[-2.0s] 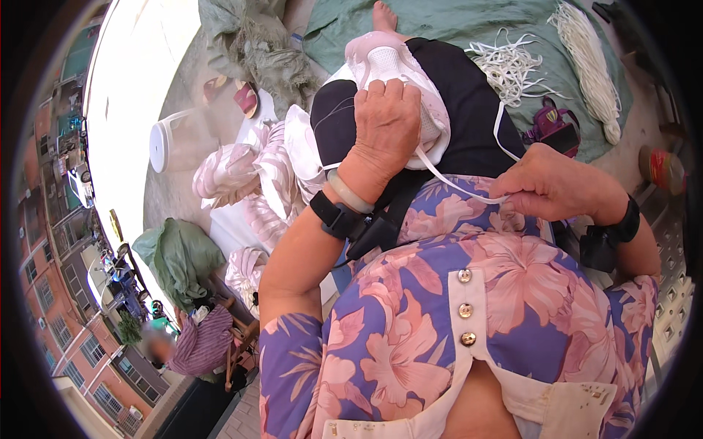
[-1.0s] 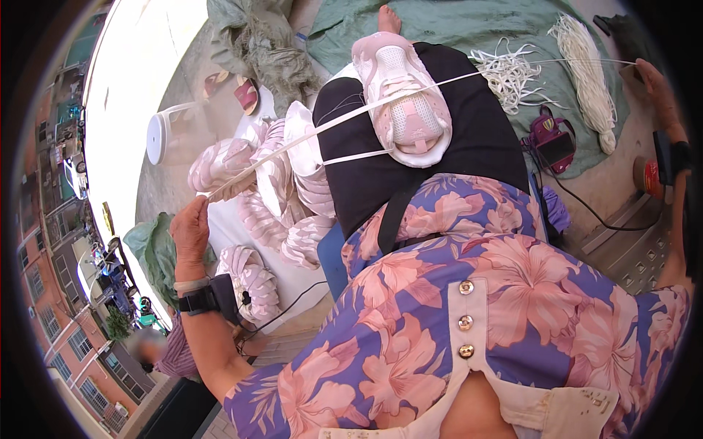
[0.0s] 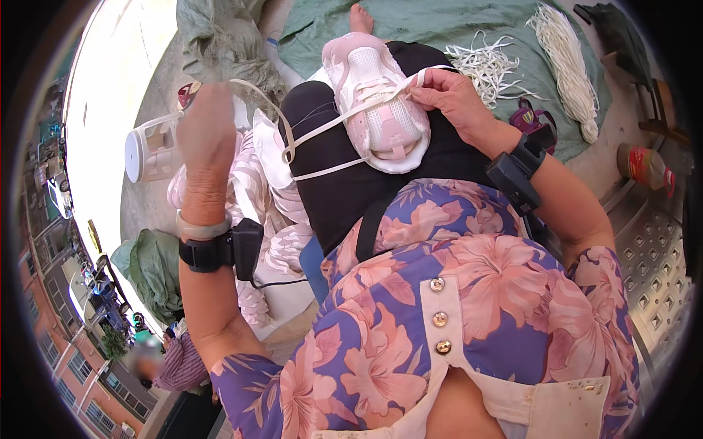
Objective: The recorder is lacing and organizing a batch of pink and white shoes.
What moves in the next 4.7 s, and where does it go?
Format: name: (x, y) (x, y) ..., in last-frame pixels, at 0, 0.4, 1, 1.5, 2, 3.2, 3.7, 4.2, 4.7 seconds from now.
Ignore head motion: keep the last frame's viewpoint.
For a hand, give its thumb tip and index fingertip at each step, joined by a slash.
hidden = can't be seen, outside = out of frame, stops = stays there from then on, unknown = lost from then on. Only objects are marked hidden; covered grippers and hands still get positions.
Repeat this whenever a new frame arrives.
pink and white sneaker: (377, 101) (377, 101) (377, 104) (376, 105) (368, 106) (367, 107) (365, 107) (367, 105) (360, 106)
white shoelace: (378, 99) (376, 101) (372, 102) (369, 102) (354, 102) (352, 102) (343, 101) (326, 101) (325, 106)
left hand: (226, 93)/(224, 102) (257, 160)/(273, 180) (339, 125)/(339, 116) (331, 103)/(334, 110) (339, 102)/(332, 105) (355, 110)/(345, 103) (350, 103)/(337, 96) (357, 102)/(346, 92) (372, 136)/(357, 108)
right hand: (412, 92)/(407, 92) (408, 91)/(405, 91) (404, 97)/(406, 91) (404, 95)/(415, 94) (388, 122)/(374, 108) (384, 119)/(371, 100) (384, 118)/(371, 98) (383, 116)/(372, 98) (376, 115)/(375, 111)

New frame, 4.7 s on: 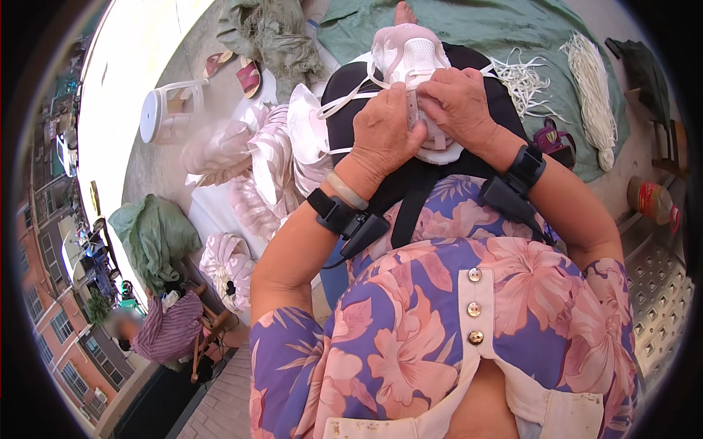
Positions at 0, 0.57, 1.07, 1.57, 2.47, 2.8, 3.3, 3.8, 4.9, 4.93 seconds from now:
white shoelace: (376, 83) (371, 88) (440, 100) (432, 95) (491, 114) (555, 124) (422, 94) (414, 93) (424, 85) (424, 84)
left hand: (417, 121)/(408, 91) (399, 114)/(403, 90) (409, 119)/(401, 100) (375, 87)/(376, 88) (445, 87)/(443, 87) (536, 112)/(514, 125) (354, 106)/(358, 94) (442, 125)/(442, 139) (413, 118)/(411, 108) (412, 117)/(409, 107)
right hand: (424, 103)/(423, 98) (418, 99)/(417, 97) (567, 165)/(569, 164) (489, 129)/(485, 109) (572, 146)/(573, 135) (573, 145)/(578, 128) (469, 125)/(473, 119) (448, 139)/(457, 132) (450, 117)/(447, 100) (450, 115)/(446, 99)

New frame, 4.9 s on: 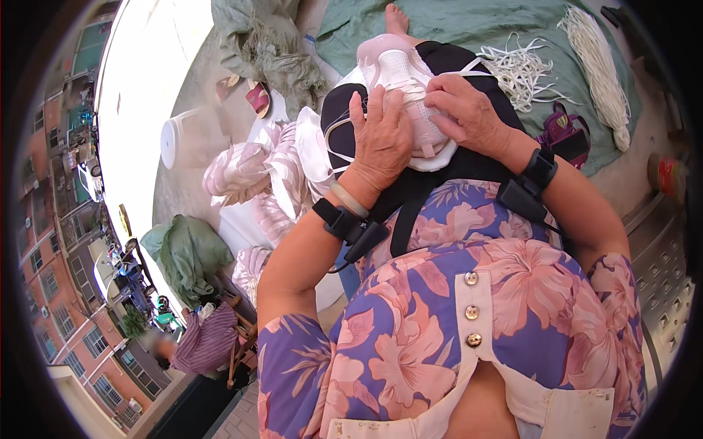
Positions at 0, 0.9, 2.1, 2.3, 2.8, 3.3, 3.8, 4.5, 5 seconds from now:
pink and white sneaker: (411, 97) (412, 99) (412, 102) (412, 102) (428, 102) (418, 105) (423, 104) (412, 104) (412, 104)
white shoelace: (411, 92) (412, 97) (414, 107) (417, 108) (447, 107) (427, 101) (430, 102) (411, 106) (413, 105)
left hand: (405, 127)/(400, 117) (406, 122)/(406, 115) (380, 119)/(375, 114) (388, 118)/(386, 110) (416, 111)/(417, 101) (413, 113)/(410, 103) (417, 105)/(416, 100) (315, 171)/(308, 164) (381, 137)/(378, 133)
right hand: (441, 119)/(434, 104) (443, 112)/(433, 101) (481, 98)/(474, 86) (485, 106)/(480, 100) (495, 115)/(491, 88) (438, 120)/(431, 96) (442, 115)/(430, 81) (452, 94)/(451, 74) (454, 77)/(446, 79)

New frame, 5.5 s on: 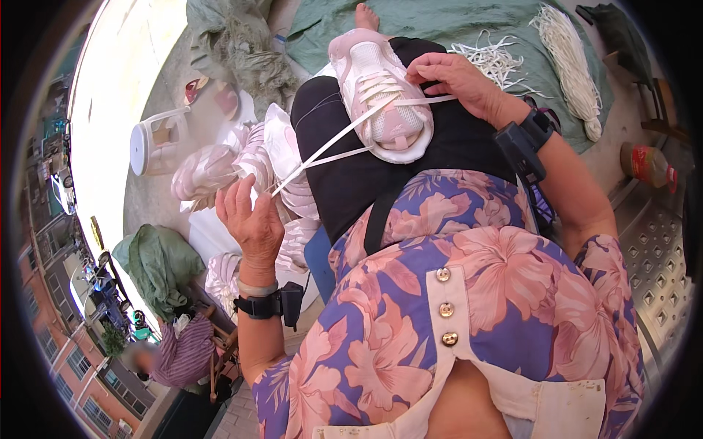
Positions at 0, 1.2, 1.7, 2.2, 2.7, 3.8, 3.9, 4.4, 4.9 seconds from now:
white shoelace: (378, 105) (413, 73) (410, 82) (394, 90) (389, 87) (384, 81) (385, 82) (384, 82) (389, 95)
left hand: (269, 196)/(269, 194) (377, 122)/(377, 109) (369, 130)/(372, 116) (378, 131)/(378, 114) (378, 126)/(379, 106) (373, 119)/(377, 98) (373, 120)/(378, 99) (379, 109)/(379, 98) (357, 102)/(353, 102)

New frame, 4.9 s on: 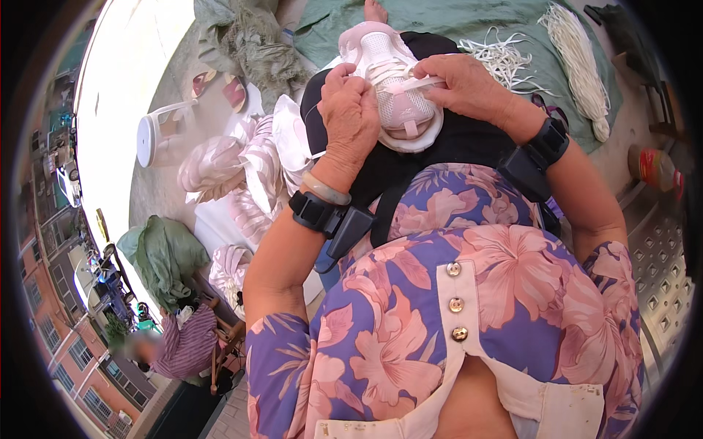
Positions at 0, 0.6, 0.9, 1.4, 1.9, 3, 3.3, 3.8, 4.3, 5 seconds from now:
white shoelace: (400, 85) (392, 88) (389, 87) (386, 90) (382, 92) (391, 85) stops
left hand: (367, 91)/(363, 91) (303, 135)/(293, 122) (352, 110)/(351, 103) (280, 159)/(280, 159) (263, 178)/(262, 177) (359, 88)/(366, 104) (352, 89)/(362, 100) (349, 93)/(358, 100) (361, 92)/(357, 95) (356, 93)/(356, 90)
right hand: (427, 88)/(424, 77) (425, 58)/(419, 52) (421, 62)/(415, 57) (437, 80)/(438, 74) (515, 71)/(510, 63) (428, 74)/(424, 74) (429, 74)/(423, 73) (426, 84)/(427, 79) (427, 86)/(429, 81) (438, 92)/(438, 85)

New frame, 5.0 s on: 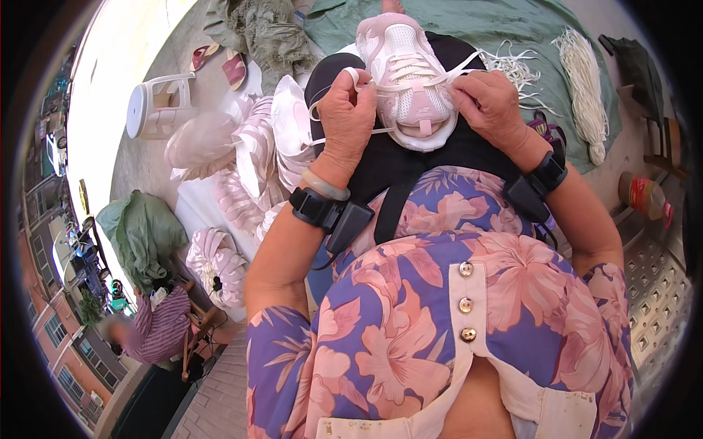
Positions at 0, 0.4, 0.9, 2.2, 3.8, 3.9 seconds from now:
white shoelace: (409, 83) (392, 79) (390, 76) (393, 76) (423, 98) (424, 97)
left hand: (372, 84)/(371, 81) (370, 83)/(370, 82) (373, 82)/(371, 77) (392, 79)/(384, 72) (379, 88)/(384, 90) (380, 90)/(382, 91)
right hand: (454, 95)/(455, 89) (416, 108)/(411, 95) (414, 103)/(407, 91) (409, 98)/(406, 92) (570, 157)/(575, 152) (562, 157)/(565, 151)

